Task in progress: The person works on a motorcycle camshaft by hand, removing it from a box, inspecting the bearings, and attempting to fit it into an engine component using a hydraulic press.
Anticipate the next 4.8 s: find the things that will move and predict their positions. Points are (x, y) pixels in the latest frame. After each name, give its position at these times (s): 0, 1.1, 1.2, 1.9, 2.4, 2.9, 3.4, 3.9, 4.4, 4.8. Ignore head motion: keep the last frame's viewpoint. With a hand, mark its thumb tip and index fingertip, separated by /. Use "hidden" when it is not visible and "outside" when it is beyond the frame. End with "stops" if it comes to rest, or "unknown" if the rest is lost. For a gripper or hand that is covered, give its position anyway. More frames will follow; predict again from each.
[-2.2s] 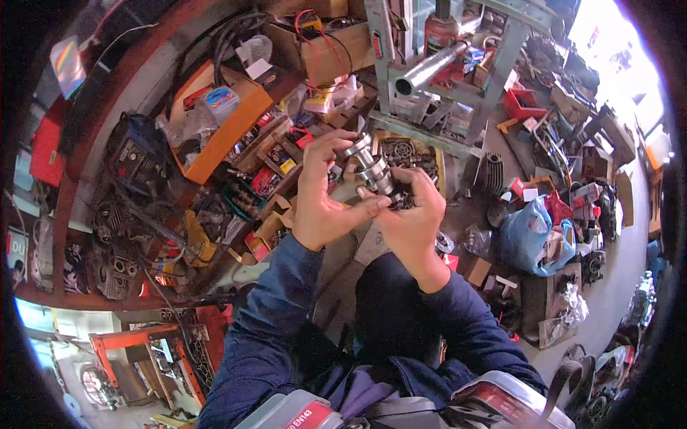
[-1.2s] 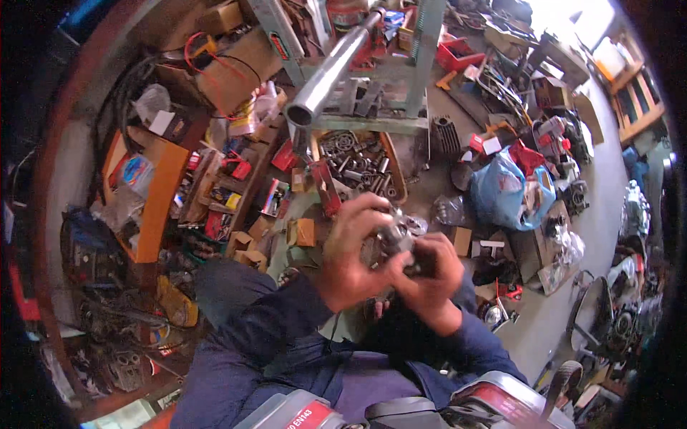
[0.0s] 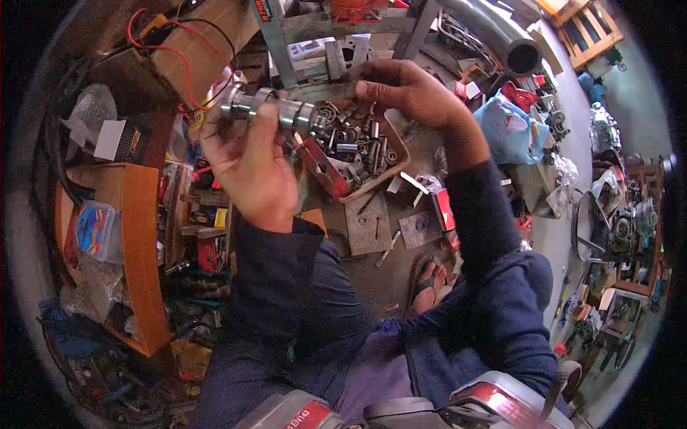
steel camshaft with bearings: (268, 110) (323, 148) (322, 149) (336, 148) (336, 153) (328, 161) (329, 174) (328, 166) (329, 178) (327, 174)
short steel sleeve tube: hidden (355, 117) (371, 106) (382, 126) (380, 141) (388, 187) (394, 215) (388, 192) (395, 224) (382, 209)
left hand: (269, 109)/(231, 98) (329, 167)/(305, 130) (330, 173)/(308, 134) (352, 165)/(341, 129) (357, 170)/(359, 142) (357, 182)/(316, 130) (365, 196)/(336, 134) (362, 187)/(330, 131) (363, 203)/(330, 137) (359, 199)/(326, 137)
right hand: (357, 92)/(351, 82) (363, 113)/(359, 110) (385, 106)/(370, 97) (393, 147)/(383, 84) (393, 171)/(372, 108) (402, 213)/(386, 136) (407, 233)/(397, 168) (396, 214)/(381, 155) (409, 237)/(393, 196) (399, 228)/(379, 177)

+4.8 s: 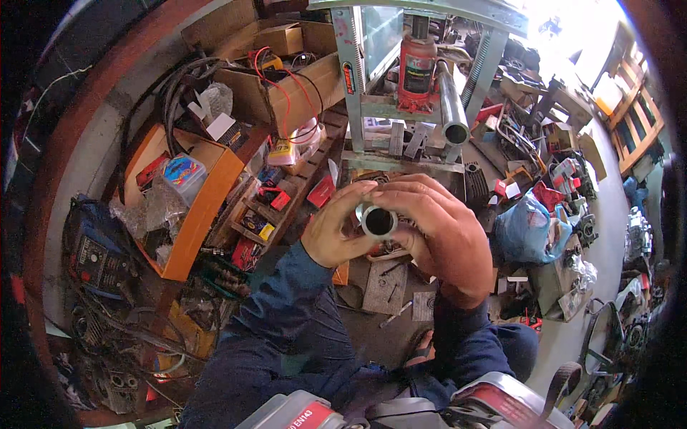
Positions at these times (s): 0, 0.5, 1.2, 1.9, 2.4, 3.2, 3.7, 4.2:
steel camshaft with bearings: (361, 212) (364, 209) (367, 204) (374, 183) (394, 187) (375, 157) (362, 131) (342, 130)
short steel sleeve tube: (377, 220) (379, 206) (380, 194) (355, 156) (360, 167) (326, 125) (329, 105) (306, 109)
left hand: (377, 238)/(368, 187) (380, 228)/(370, 182) (385, 215)/(375, 182) (380, 195)/(381, 173) (384, 196)/(401, 181) (369, 169)/(376, 150) (360, 144)/(361, 121) (334, 139)/(342, 123)
right hand: (386, 240)/(378, 197) (389, 225)/(381, 185) (454, 132)/(439, 130) (401, 96)/(403, 101) (394, 99)/(402, 108) (391, 145)/(401, 139) (424, 164)/(428, 157) (408, 155)/(411, 148)

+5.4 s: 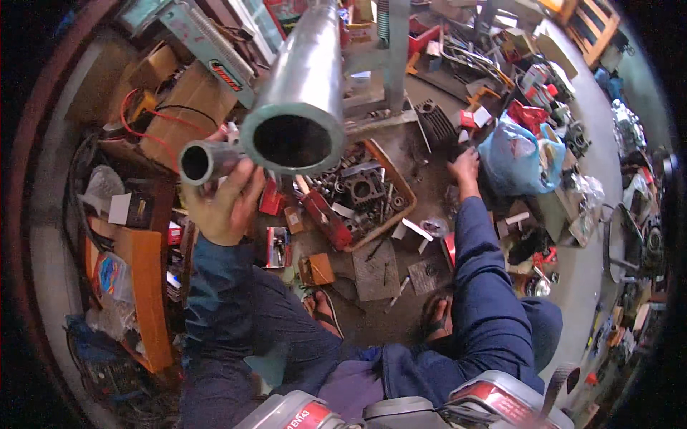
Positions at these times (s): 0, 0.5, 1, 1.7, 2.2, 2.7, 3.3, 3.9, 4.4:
steel camshaft with bearings: (238, 148) (243, 146) (247, 142) (253, 148) (282, 139) (348, 133) (374, 100) (371, 88) (377, 87)
short steel sleeve tube: (207, 161) (220, 156) (220, 144) (238, 135) (268, 120) (288, 89) (332, 99) (354, 106) (360, 107)
thick round metal disc: (459, 157) (456, 160) (453, 167) (340, 107) (335, 114) stops
left hand: (249, 167)/(219, 137) (255, 166)/(224, 137) (266, 162)/(260, 149) (274, 163)/(268, 145) (298, 160)/(292, 136) (358, 137)/(323, 94) (371, 100)/(365, 92) (358, 87)/(354, 94) (362, 92)/(360, 97)
right hand: (449, 161)/(471, 150) (446, 171)/(466, 151) (442, 175)/(464, 157) (332, 118)/(354, 85) (349, 137)/(368, 93) (370, 180)/(368, 121) (439, 120)/(437, 78) (357, 61)/(360, 49) (346, 53)/(343, 54)

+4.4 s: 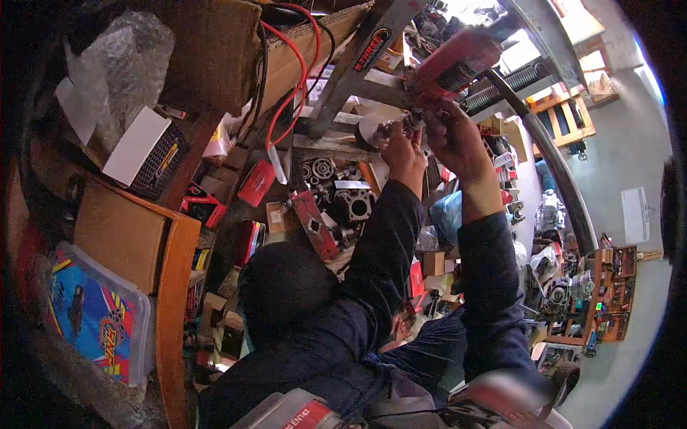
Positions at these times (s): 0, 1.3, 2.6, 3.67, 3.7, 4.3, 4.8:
steel camshaft with bearings: (409, 122) (427, 124) (400, 112) (394, 106) (396, 106) (388, 102) (395, 108)
short steel sleeve tube: (384, 131) (402, 133) (379, 119) hidden hidden hidden hidden
long steel jack handle: (556, 159) (556, 159) (574, 133) (582, 135) (573, 143) (537, 166) (510, 185)
left hand: (398, 121)/(384, 120) (416, 118)/(401, 122) (389, 100)/(378, 107) (378, 93)/(382, 92) (380, 94)/(385, 94) (385, 94)/(383, 90) (384, 95)/(387, 94)
right hand: (441, 98)/(430, 93) (463, 98)/(468, 111) (611, 209)/(594, 200) (601, 207)/(609, 200) (608, 210)/(613, 203) (486, 237)/(503, 208) (465, 261)/(462, 239)

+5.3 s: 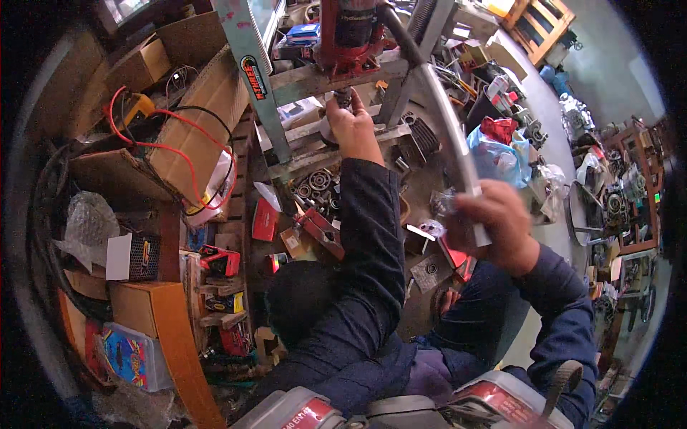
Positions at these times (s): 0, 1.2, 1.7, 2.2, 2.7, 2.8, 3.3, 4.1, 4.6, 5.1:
steel camshaft with bearings: (343, 99) (331, 107) (313, 102) (321, 100) (313, 110) (320, 110) (315, 139) outside hidden hidden
long steel jack handle: (447, 120) hidden (413, 127) (413, 127) (413, 127) (413, 127) (413, 127) (413, 127) hidden hidden
left hand: (326, 93)/(330, 92) (313, 115)/(322, 102) (309, 105)/(297, 98) (331, 100)/(321, 93) (321, 107)/(317, 99) (324, 111)/(323, 104) (299, 135)/(313, 122) unknown
right hand: (463, 218)/(450, 194) (545, 68)/(563, 43) (354, 76)/(340, 97) (329, 61)/(345, 64) (345, 110)/(348, 99) (346, 125)/(345, 104) (327, 191)/(330, 179) (326, 287)/(316, 287) (323, 307)/(315, 303) (328, 298)/(321, 292)

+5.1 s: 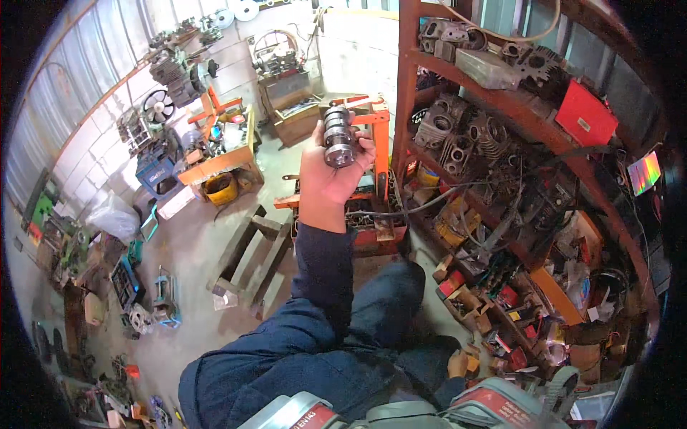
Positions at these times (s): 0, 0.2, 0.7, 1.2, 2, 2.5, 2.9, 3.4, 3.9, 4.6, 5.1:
steel camshaft with bearings: (338, 135) (338, 130) (362, 117) stops
left hand: (321, 122)/(351, 117) (326, 117)/(351, 110) (341, 103)/(365, 105) (358, 127)/(347, 110) (361, 127)/(352, 112) (357, 124)/(354, 108) (351, 122)/(349, 108) (356, 122)/(351, 110) (355, 119)/(351, 113) stops
right hand: (455, 355)/(459, 354) (450, 346)/(455, 344) (358, 147)/(375, 126) (368, 123)/(373, 117) (364, 134)/(369, 129) (353, 130)/(372, 119) (346, 131)/(366, 116) (353, 133)/(371, 117) stops

